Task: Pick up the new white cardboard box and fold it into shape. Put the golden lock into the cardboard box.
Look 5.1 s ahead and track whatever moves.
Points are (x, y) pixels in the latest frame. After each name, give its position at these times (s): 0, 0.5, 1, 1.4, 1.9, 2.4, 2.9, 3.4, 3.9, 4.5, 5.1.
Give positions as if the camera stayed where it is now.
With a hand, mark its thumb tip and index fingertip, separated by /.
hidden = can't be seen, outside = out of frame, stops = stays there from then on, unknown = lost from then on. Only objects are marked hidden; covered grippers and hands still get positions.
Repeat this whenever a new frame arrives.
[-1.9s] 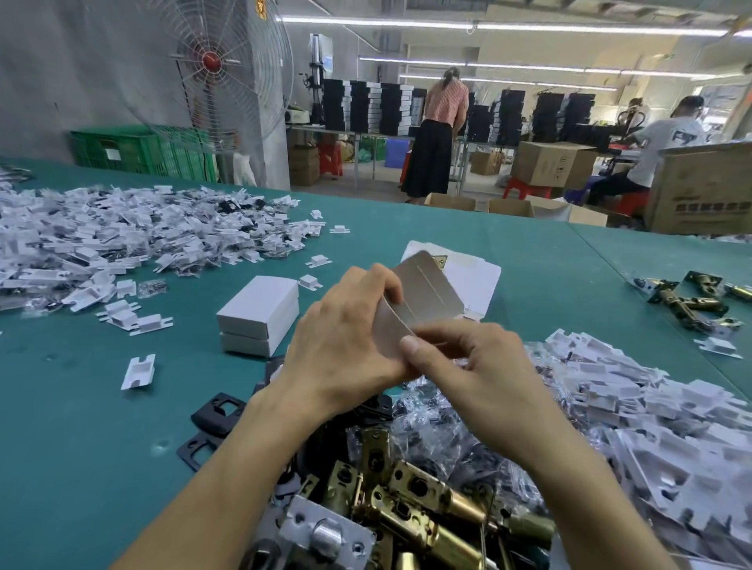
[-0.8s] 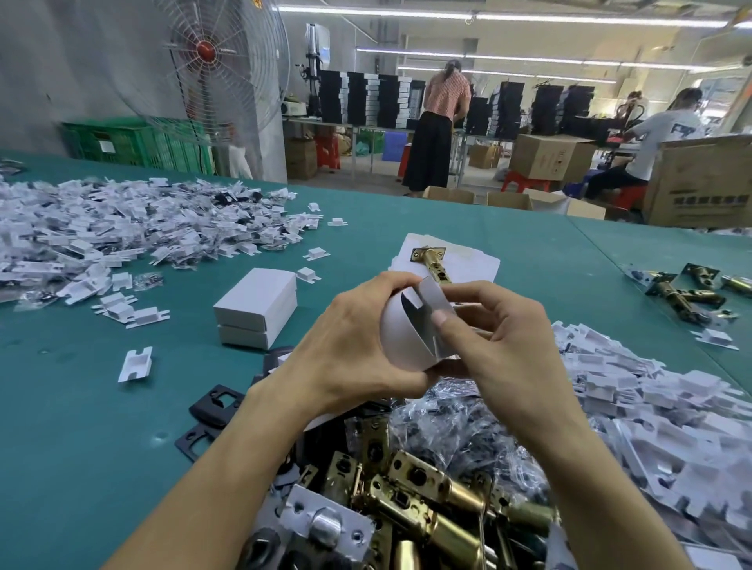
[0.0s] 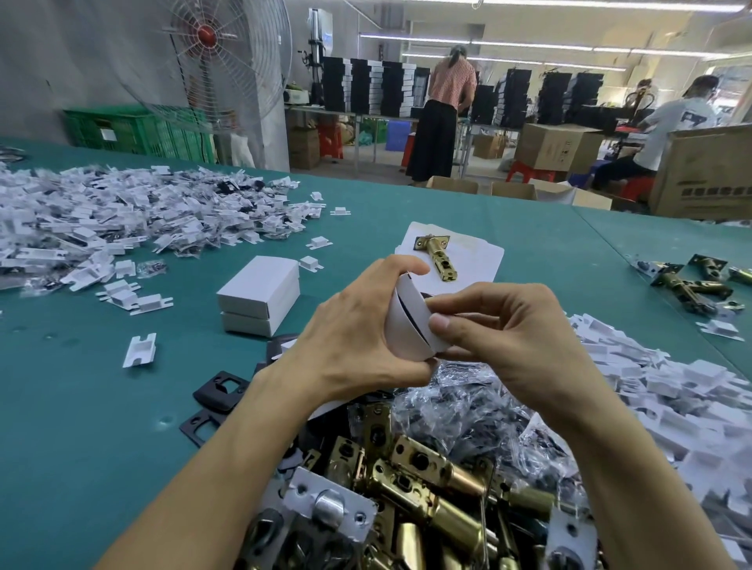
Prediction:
white cardboard box: (407, 324) (403, 344) (391, 331) (385, 325) (394, 340) (397, 344) (428, 274) (367, 282) (348, 272) (419, 323) (427, 326)
golden lock latch: (438, 468) (438, 468) (438, 468) (438, 468) (438, 468) (438, 468) (438, 468) (438, 468) (455, 469) (548, 254) (474, 277)
left hand: (435, 361)/(434, 267) (439, 383)/(428, 300) (426, 353)/(410, 274) (430, 344)/(399, 287) (438, 304)/(432, 229) (426, 292)/(439, 257) (408, 273)/(392, 246) (375, 228)/(408, 272) (384, 295)/(369, 260) (428, 357)/(433, 338) (436, 360)/(444, 336)
right hand: (433, 325)/(426, 311) (433, 342)/(424, 328) (424, 344)/(415, 307) (415, 350)/(400, 313) (451, 294)/(433, 262) (438, 315)/(423, 270) (471, 291)/(493, 241) (387, 355)/(386, 316) (423, 463)/(427, 440) (551, 244)/(586, 196) (461, 294)/(489, 243)

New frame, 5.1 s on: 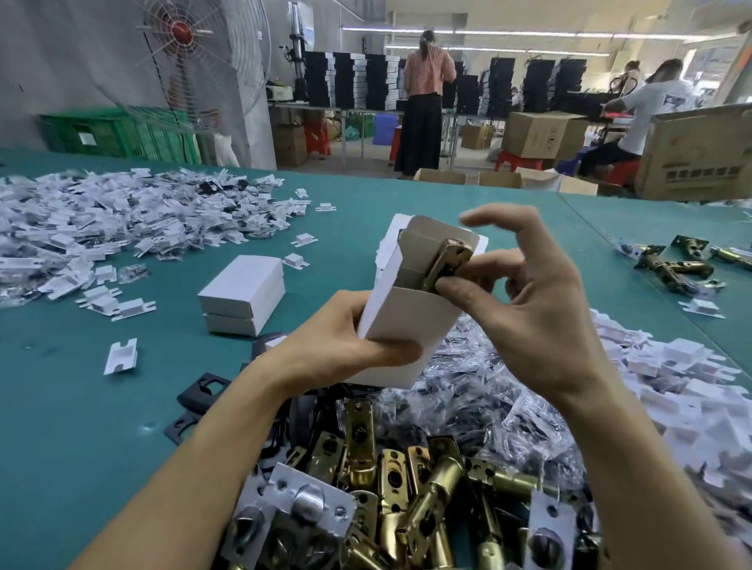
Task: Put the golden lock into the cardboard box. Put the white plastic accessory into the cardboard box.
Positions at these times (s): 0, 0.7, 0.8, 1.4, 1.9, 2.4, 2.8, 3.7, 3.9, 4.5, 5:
white cardboard box: (407, 317) (375, 280) (358, 260) (367, 261) (388, 282) (392, 290) (360, 258) (369, 272) (372, 274) (320, 239) (341, 241)
white plastic insert: hidden hidden hidden hidden (521, 290) (434, 231) (433, 189) (396, 219) hidden hidden hidden
left hand: (415, 351)/(424, 326) (402, 305)/(401, 269) (381, 293)/(382, 249) (402, 301)/(399, 272) (410, 335)/(405, 315) (409, 338)/(401, 322) (399, 307)/(390, 260) (396, 305)/(385, 287) (399, 307)/(388, 292) (350, 268)/(332, 259) (361, 276)/(342, 270)
right hand: (437, 284)/(460, 230) (519, 236)/(505, 209) (542, 276)/(512, 261) (577, 375)/(577, 349) (502, 301)/(504, 285) (444, 250)/(428, 245) (443, 196)/(428, 168) (398, 229)/(393, 212) (405, 233)/(400, 231) (394, 290)/(391, 288) (363, 379)/(356, 366)

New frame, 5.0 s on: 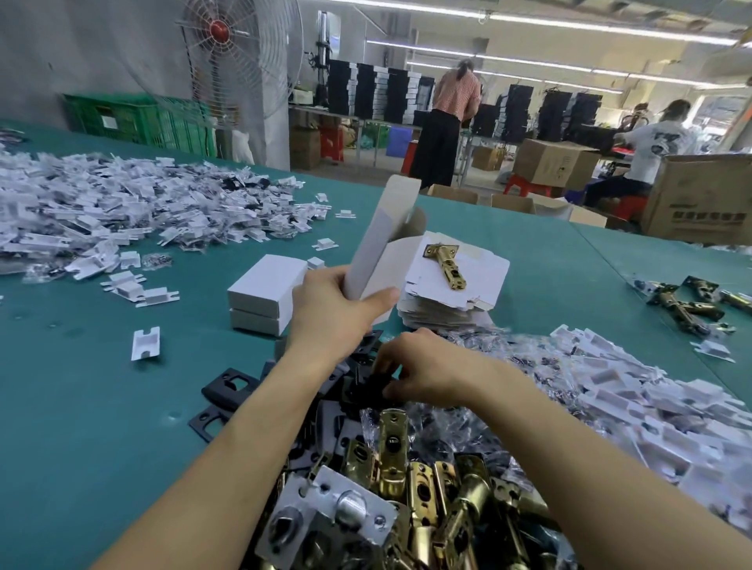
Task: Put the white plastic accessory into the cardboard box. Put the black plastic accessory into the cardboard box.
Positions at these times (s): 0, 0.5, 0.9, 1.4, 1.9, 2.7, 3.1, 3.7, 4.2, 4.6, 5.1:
white cardboard box: (383, 253) (387, 241) (386, 243) (399, 274) (420, 288) (403, 280) (392, 259) (396, 277) (422, 300) (423, 308) (427, 314)
black strike plate: hidden (376, 398) (388, 361) (486, 268) (449, 236) (408, 252) hidden hidden hidden hidden hidden
small clear bag of screws: hidden hidden hidden hidden hidden hidden hidden (462, 329) (419, 252) (431, 276) hidden
left hand: (398, 288)/(382, 281) (413, 277)/(393, 260) (408, 284)/(389, 270) (414, 312)/(399, 298) (435, 330)/(426, 312) (431, 315)/(419, 289) (420, 305)/(405, 283) (423, 312)/(420, 301) (442, 341)/(433, 321) (438, 345)/(438, 326) (438, 352)/(439, 333)
right hand: (387, 389)/(379, 376) (371, 401)/(371, 384) (403, 349)/(388, 355) (480, 257)/(478, 250) (454, 224)/(446, 211) (443, 245)/(413, 246) (493, 259)/(473, 262) (472, 306)/(468, 319) (435, 255)/(422, 248) (453, 277)/(436, 299) (454, 294)/(434, 285)

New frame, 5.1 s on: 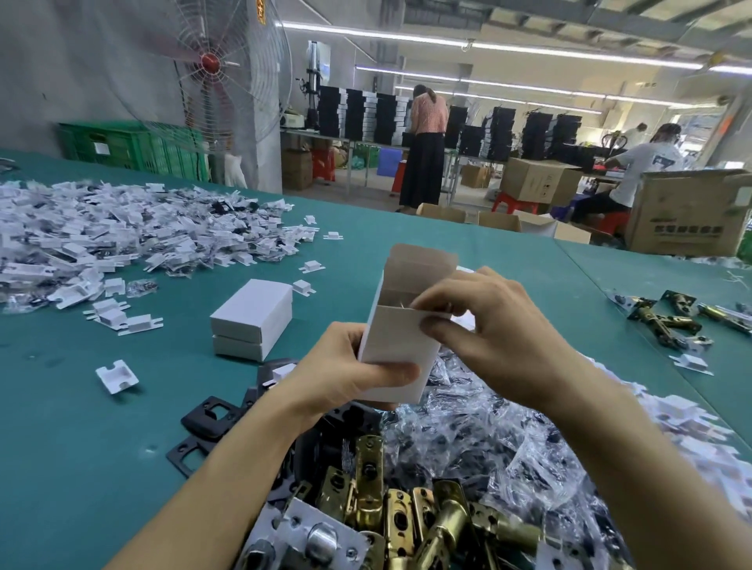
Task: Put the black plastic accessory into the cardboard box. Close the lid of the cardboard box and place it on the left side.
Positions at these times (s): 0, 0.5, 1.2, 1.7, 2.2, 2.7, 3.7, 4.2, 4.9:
white cardboard box: (402, 338) (422, 357) (432, 391) (434, 400) (432, 402) (435, 402) (424, 403) (421, 404) (447, 335)
left hand: (414, 376)/(416, 357) (426, 383)/(441, 363) (434, 380)/(421, 337) (430, 394)/(420, 364) (427, 391)/(425, 360) (430, 357)/(410, 335) (411, 360)/(395, 355) (411, 379)/(404, 364) (435, 342)/(427, 325)
right hand: (426, 319)/(407, 310) (452, 350)/(457, 291) (458, 378)/(459, 358) (465, 365)/(489, 326) (451, 361)/(442, 352) (453, 363)/(450, 350) (452, 376)/(441, 350) (445, 376)/(429, 356) (491, 332)/(496, 310)

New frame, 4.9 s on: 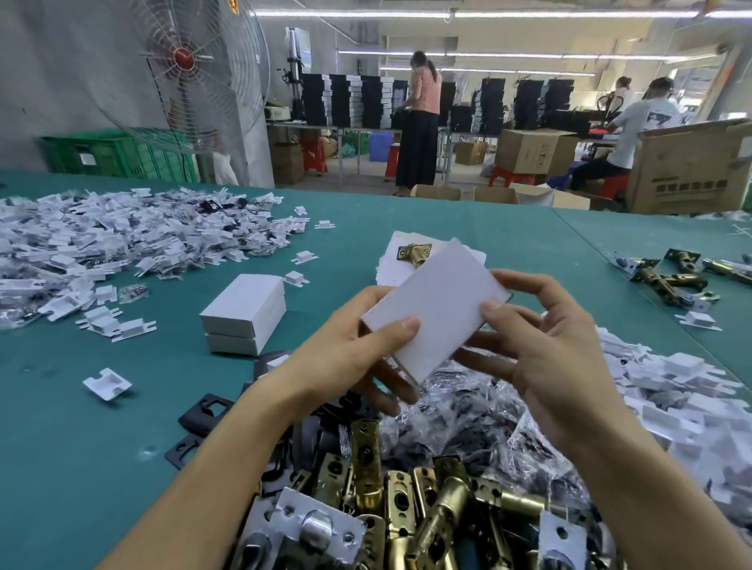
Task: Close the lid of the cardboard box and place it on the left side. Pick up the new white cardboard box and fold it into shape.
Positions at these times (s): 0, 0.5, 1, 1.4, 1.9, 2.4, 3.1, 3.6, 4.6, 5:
white cardboard box: (435, 310) (371, 298) (236, 288) (232, 284) (244, 285) stops
white cardboard box: hidden hidden hidden hidden hidden (439, 267) (405, 255) (413, 254) (416, 249) (404, 240)
golden lock latch: (416, 254) (416, 254) (416, 254) (416, 254) (416, 254) (416, 254) (424, 250) (443, 257) (452, 232) (445, 250)
left hand: (422, 318)/(415, 302) (341, 277)/(329, 288) (216, 288)/(203, 297) (265, 300)/(200, 292) (261, 305)/(209, 291) (393, 276)/(390, 269) (424, 282)/(410, 285) (434, 297)/(421, 293) (419, 268)/(414, 268) (403, 253)/(405, 255)
right hand: (481, 303)/(485, 280) (445, 343)/(436, 295) (419, 361)/(408, 333) (415, 375)/(402, 351) (417, 375)/(405, 357) (444, 319)/(433, 325) (435, 260)/(422, 252) (460, 269)/(445, 255) (465, 247)/(452, 239) (456, 266)/(451, 250)

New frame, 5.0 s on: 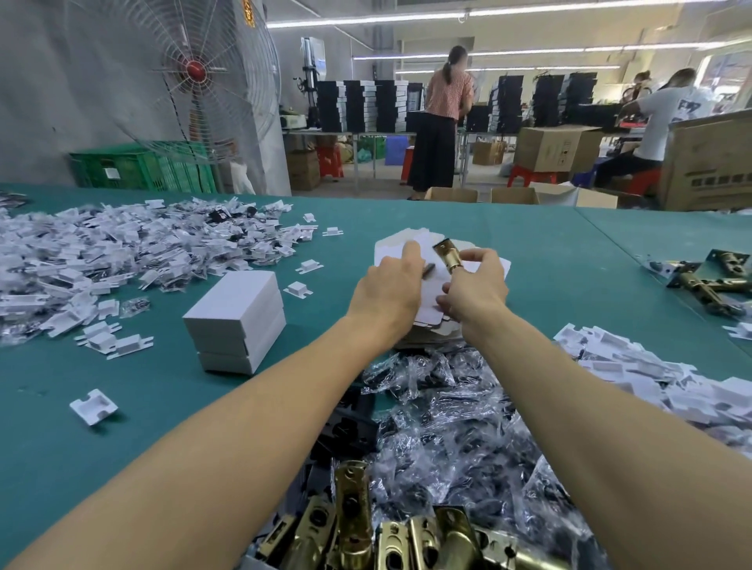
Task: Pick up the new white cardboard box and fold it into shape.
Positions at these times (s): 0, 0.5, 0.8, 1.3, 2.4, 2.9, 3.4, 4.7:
white cardboard box: (405, 249) (379, 241) (362, 231) (405, 265) (399, 363) (361, 325) (366, 345) (345, 358)
golden lock latch: (451, 259) (414, 270) (412, 265) hidden (376, 275) stops
left hand: (406, 263)/(407, 265) (339, 227)/(343, 247) (302, 216)/(307, 238) (410, 284)/(373, 261) (413, 430)/(398, 284) (410, 365)/(375, 266) (390, 389)/(369, 320) (395, 381)/(370, 282)
right hand: (465, 276)/(459, 259) (429, 274)/(423, 265) (427, 260)/(440, 264) (428, 284)/(412, 270) (428, 365)/(423, 348) (407, 325)/(412, 306) (379, 347)/(381, 312) (394, 366)/(383, 317)

